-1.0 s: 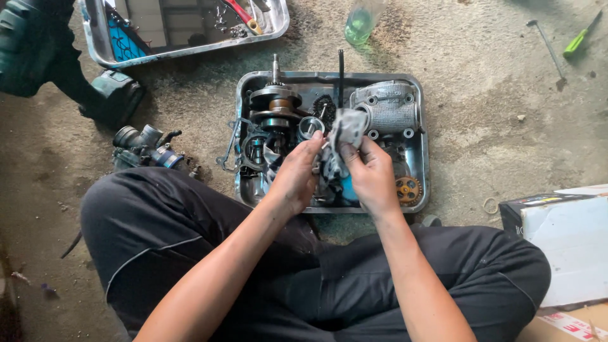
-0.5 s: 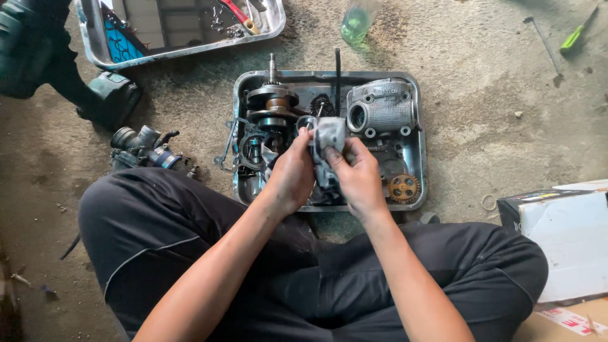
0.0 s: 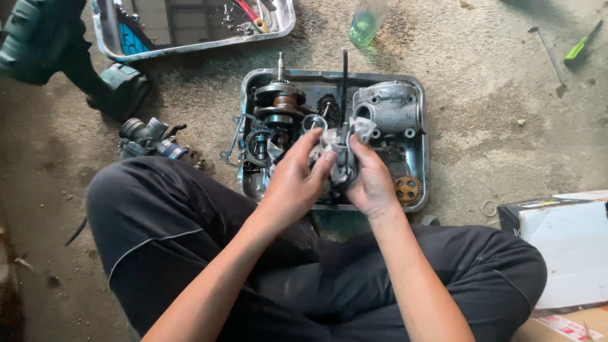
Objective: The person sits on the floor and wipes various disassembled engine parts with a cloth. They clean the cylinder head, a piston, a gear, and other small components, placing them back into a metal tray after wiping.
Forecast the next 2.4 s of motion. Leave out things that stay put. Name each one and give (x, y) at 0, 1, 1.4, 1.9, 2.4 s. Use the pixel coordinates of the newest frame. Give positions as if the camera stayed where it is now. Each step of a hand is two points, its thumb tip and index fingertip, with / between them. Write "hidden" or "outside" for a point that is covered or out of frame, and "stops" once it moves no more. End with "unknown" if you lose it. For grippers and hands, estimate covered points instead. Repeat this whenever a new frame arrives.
engine cylinder block with blue gasket: hidden hidden hidden (67, 261) (40, 314)
left hand: (326, 153)/(321, 130) (137, 234)/(104, 211) (136, 234)/(97, 211) (128, 271)/(29, 244) (109, 328)/outside

